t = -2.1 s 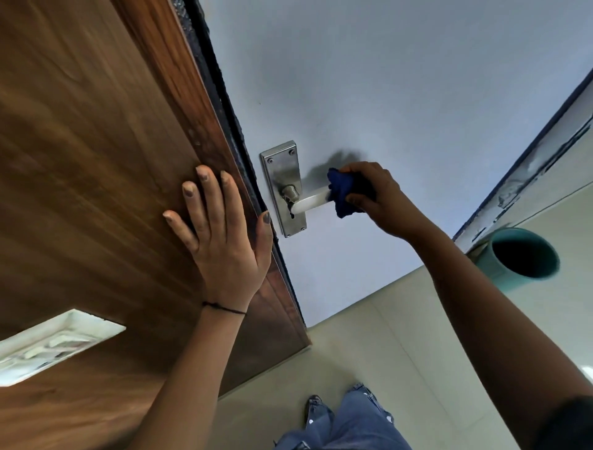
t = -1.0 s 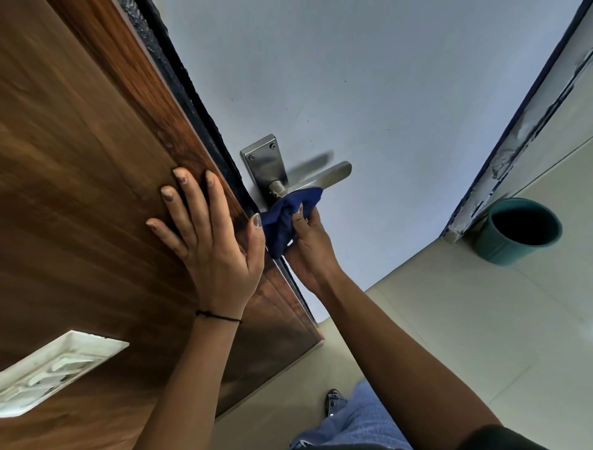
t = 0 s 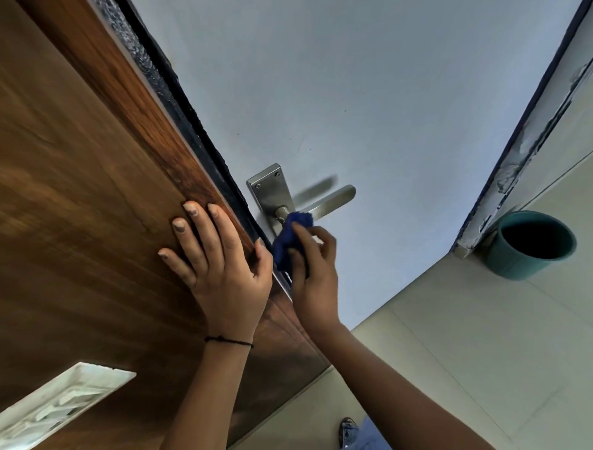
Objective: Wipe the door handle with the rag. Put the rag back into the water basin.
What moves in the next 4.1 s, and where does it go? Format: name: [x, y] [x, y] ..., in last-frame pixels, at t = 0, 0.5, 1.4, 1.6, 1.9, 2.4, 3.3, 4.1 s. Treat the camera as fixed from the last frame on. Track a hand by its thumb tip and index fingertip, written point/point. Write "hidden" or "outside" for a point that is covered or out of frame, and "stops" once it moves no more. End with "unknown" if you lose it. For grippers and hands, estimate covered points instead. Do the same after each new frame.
dark blue rag: [290, 239] [310, 223] [333, 207] [335, 205] [331, 207] [296, 233] [509, 230] outside
left hand: [252, 234]/[206, 204] [252, 235]/[206, 204] [250, 234]/[204, 204] [250, 235]/[203, 205] [250, 235]/[204, 206] [251, 235]/[205, 206] [504, 257]/[484, 208] outside
right hand: [297, 251]/[294, 225] [317, 239]/[312, 213] [337, 222]/[329, 189] [338, 222]/[331, 186] [339, 221]/[328, 187] [305, 245]/[308, 216] [529, 217]/[517, 199] outside

